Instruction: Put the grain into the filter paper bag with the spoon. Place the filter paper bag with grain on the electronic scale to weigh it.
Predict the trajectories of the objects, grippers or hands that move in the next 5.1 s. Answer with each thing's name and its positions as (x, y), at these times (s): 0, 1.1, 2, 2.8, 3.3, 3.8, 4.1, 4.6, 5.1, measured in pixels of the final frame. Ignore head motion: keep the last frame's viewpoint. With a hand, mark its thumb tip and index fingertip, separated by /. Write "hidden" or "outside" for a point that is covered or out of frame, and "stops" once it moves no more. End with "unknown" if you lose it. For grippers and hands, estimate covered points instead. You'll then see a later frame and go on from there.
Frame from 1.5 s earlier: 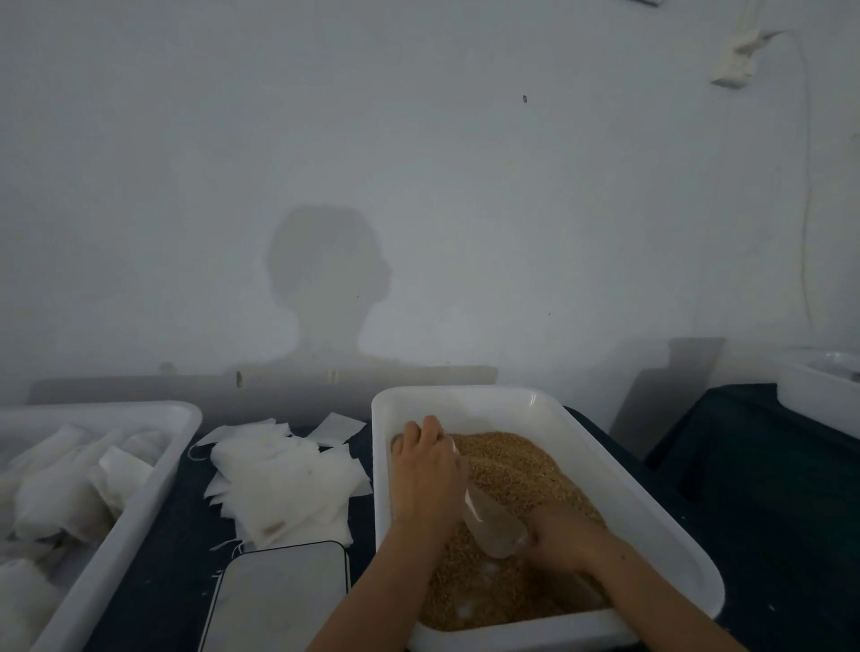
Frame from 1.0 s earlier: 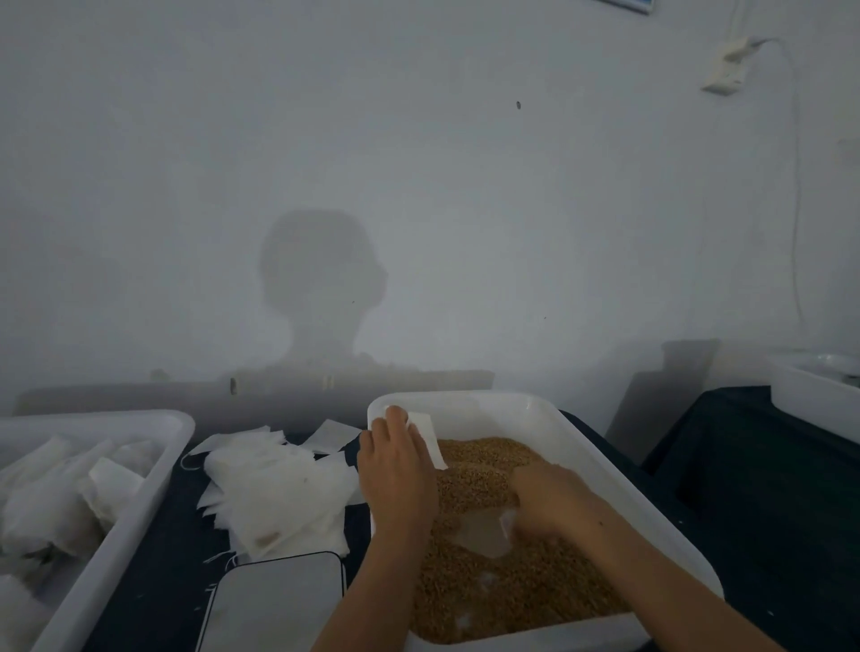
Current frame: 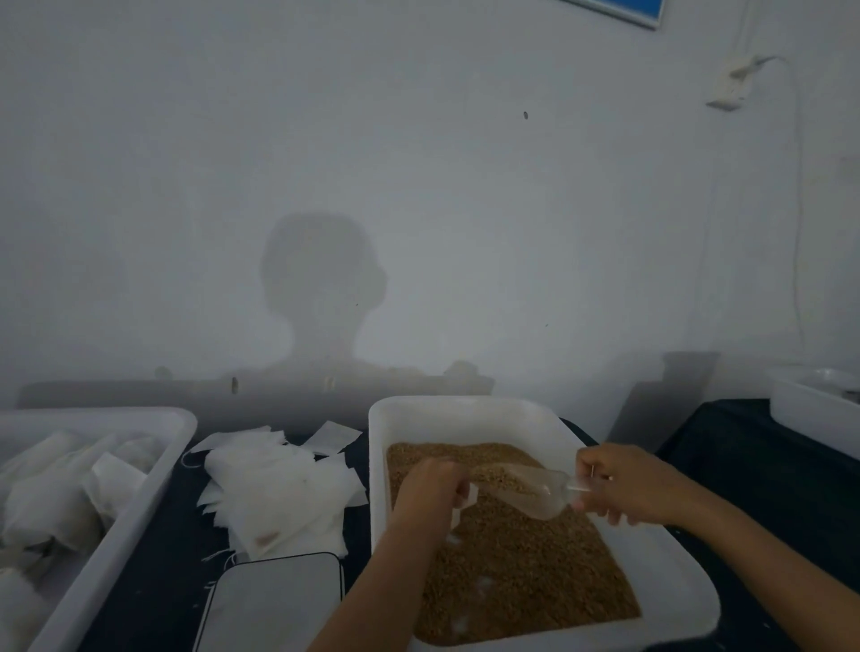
clear plastic scoop: (540, 492) (543, 485) (551, 465) (539, 475) (542, 494) (506, 534) stops
white filter paper bag: (464, 500) (470, 513) (457, 485) (462, 527) (462, 510) (464, 478) (477, 465) (353, 460) (267, 571)
left hand: (449, 492)/(459, 492) (474, 491)/(468, 462) (441, 457)/(435, 452) (469, 505)/(466, 494) (448, 485)/(454, 481) (448, 453)/(445, 448) (457, 439)/(453, 434) (338, 464)/(343, 476) (251, 554)/(215, 598)
right hand: (566, 505)/(588, 499) (573, 487)/(591, 471) (576, 481)/(595, 484) (562, 474)/(579, 457) (569, 504)/(582, 503) (537, 542)/(536, 519) (471, 474)/(469, 462) (372, 444)/(368, 467) (289, 544)/(298, 573)

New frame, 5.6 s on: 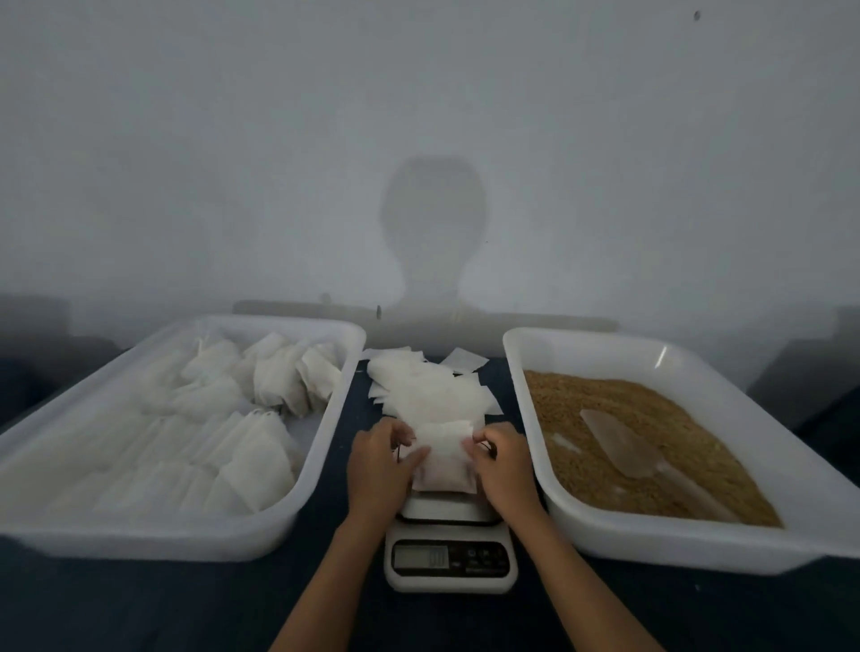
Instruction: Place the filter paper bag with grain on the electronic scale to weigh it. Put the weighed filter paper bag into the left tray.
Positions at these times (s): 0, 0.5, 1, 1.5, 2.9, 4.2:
white filter paper bag: (443, 457) (443, 461) (443, 461) (444, 461) (248, 393) hidden
left hand: (426, 446)/(412, 437) (371, 442)/(372, 433) (379, 445)/(388, 438) (421, 440)/(418, 458) (240, 407)/(223, 399) (349, 367)/(353, 360)
right hand: (463, 442)/(466, 445) (493, 454)/(482, 436) (492, 454)/(479, 438) (466, 447)/(472, 459) (271, 390)/(276, 370) (429, 412)/(430, 404)

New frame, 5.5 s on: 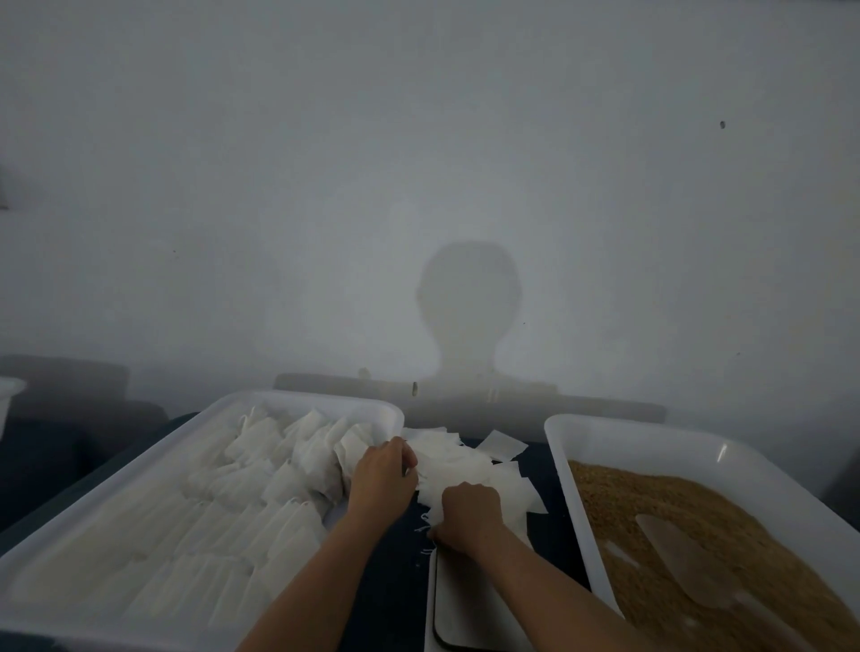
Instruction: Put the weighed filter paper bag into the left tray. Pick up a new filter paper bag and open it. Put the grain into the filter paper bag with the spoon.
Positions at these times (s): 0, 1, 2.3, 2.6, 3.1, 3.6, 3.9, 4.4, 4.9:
clear plastic scoop: (708, 577) (708, 577) (708, 577) (700, 585) (733, 565) (686, 543) (755, 525) (764, 519) (757, 501)
white filter paper bag: hidden (504, 418) (679, 560) (655, 519) (609, 477) (628, 485) (645, 510) (670, 532) (664, 547)
left hand: (407, 460)/(409, 459) (462, 427)/(464, 421) (677, 510)/(665, 503) (661, 487)/(656, 473) (637, 486)/(637, 476) (635, 506)/(647, 483) (630, 518)/(640, 501) (652, 529)/(663, 527) (661, 525)/(666, 522)
right hand: (432, 523)/(453, 513) (520, 398)/(515, 401) (717, 529)/(721, 536) (734, 579)/(726, 550) (751, 538)/(744, 492) (695, 525)/(690, 504) (791, 534)/(796, 520) (804, 526)/(804, 497) (794, 482)/(778, 457)

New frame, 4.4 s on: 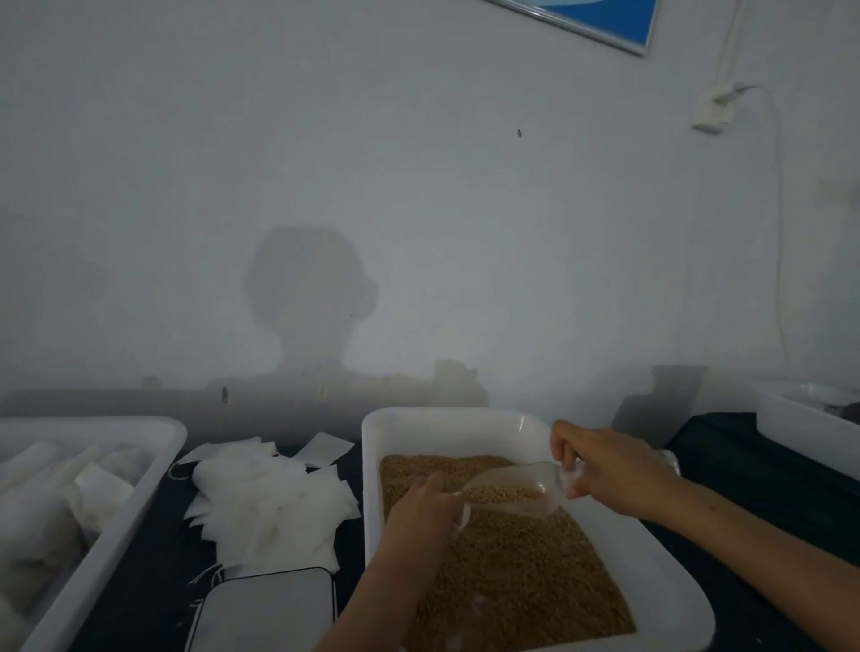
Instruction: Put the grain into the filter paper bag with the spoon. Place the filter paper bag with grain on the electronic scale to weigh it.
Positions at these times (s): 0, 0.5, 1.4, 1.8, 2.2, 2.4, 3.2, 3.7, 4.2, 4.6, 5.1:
clear plastic scoop: (532, 488) (525, 474) (517, 560) (479, 571) (524, 527) (531, 487) (520, 474) (487, 560) stops
white filter paper bag: (462, 515) (456, 532) (437, 497) (424, 493) (428, 502) (438, 541) (437, 533) (459, 498) (385, 487) (282, 536) (273, 595)
left hand: (447, 516)/(457, 511) (453, 510)/(460, 506) (414, 469)/(413, 482) (409, 469)/(414, 483) (415, 485)/(423, 495) (441, 518)/(446, 522) (426, 494)/(437, 500) (444, 463)/(441, 474) (369, 437)/(369, 449) (285, 532)/(254, 502) (286, 569)/(256, 565)
right hand: (558, 489)/(557, 465) (551, 452)/(538, 431) (544, 545)/(539, 533) (499, 573)/(499, 550) (561, 540)/(554, 508) (564, 498)/(560, 467) (555, 477)/(525, 435) (483, 553)/(480, 524) (399, 472)/(386, 476) (301, 513)/(291, 525) (295, 568)/(298, 603)

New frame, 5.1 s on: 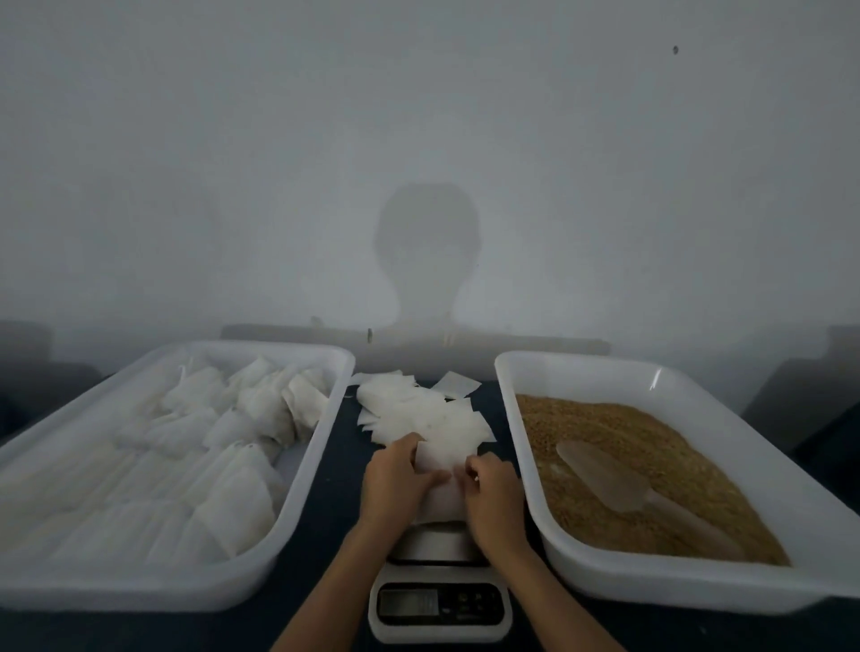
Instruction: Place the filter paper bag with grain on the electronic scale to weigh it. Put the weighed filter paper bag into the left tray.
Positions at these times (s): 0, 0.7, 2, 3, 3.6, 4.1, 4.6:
white filter paper bag: (441, 484) (439, 487) (441, 494) (641, 440) (661, 450) (617, 485) (559, 431)
left hand: (448, 468)/(426, 460) (366, 457)/(370, 451) (445, 449)/(430, 456) (608, 416)/(593, 439) (619, 429)/(608, 448) (637, 441)/(633, 449) (534, 413)/(536, 425)
right hand: (455, 468)/(463, 492) (485, 470)/(475, 448) (471, 469)/(446, 456) (658, 449)/(677, 426) (674, 467)/(693, 444) (627, 477)/(630, 461) (564, 416)/(574, 425)

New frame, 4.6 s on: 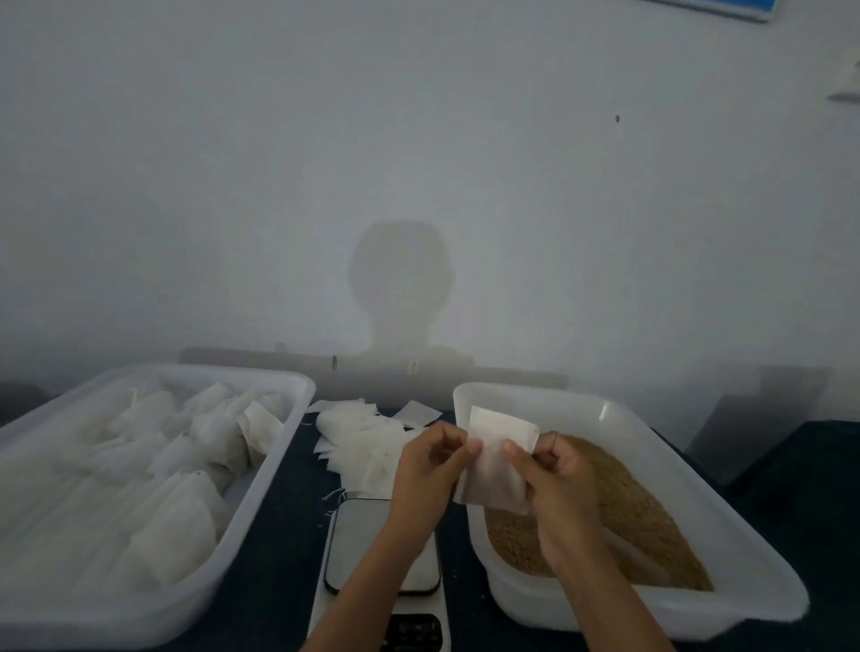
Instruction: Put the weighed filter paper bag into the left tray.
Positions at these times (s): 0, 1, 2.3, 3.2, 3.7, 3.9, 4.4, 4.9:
white filter paper bag: (496, 460) (388, 517) (387, 517) (197, 493) (205, 508) (191, 514) stops
white filter paper bag: hidden hidden hidden hidden hidden hidden (416, 457) (424, 394)
left hand: (474, 443)/(476, 454) (349, 499)/(351, 498) (382, 492)/(357, 447) (218, 472)/(200, 462) (211, 491)/(201, 471) (220, 428)/(221, 420) (296, 422)/(298, 420) (368, 417)/(365, 415)
right hand: (502, 445)/(511, 454) (411, 499)/(409, 496) (406, 491)/(402, 469) (209, 459)/(205, 464) (213, 498)/(214, 515) (311, 423)/(287, 424) (402, 460)/(404, 456) (447, 365)/(446, 377)

